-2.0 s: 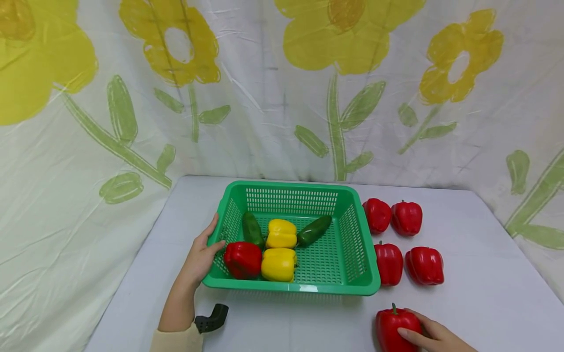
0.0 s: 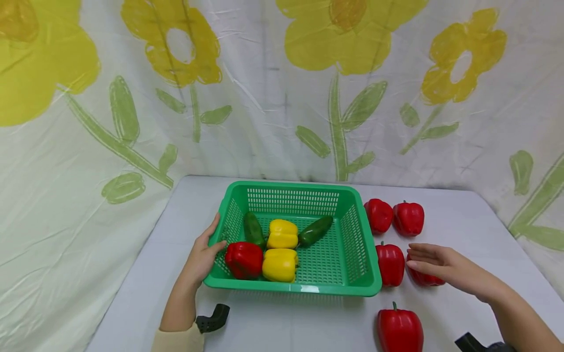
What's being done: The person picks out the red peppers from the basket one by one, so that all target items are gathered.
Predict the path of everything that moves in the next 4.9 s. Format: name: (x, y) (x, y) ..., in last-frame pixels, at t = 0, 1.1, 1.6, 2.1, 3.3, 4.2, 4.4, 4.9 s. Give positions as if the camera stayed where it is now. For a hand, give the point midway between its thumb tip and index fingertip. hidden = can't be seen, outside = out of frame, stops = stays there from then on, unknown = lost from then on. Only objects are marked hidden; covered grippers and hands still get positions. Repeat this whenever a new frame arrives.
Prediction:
right hand: (405, 257) (337, 225) (303, 233) (274, 242) (250, 244) (236, 257) (232, 256) (230, 256)

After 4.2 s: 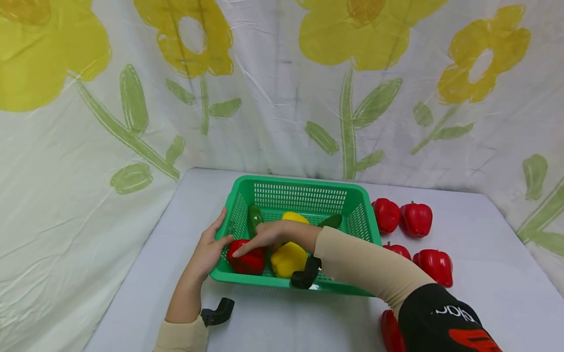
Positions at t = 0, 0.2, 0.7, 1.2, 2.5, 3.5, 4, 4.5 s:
red bell pepper: (247, 258) (247, 258) (247, 258) (247, 258) (273, 226) (314, 223) (339, 231) (365, 242)
right hand: (243, 253) (238, 251) (236, 251) (235, 251) (268, 225) (310, 223) (336, 232) (361, 242)

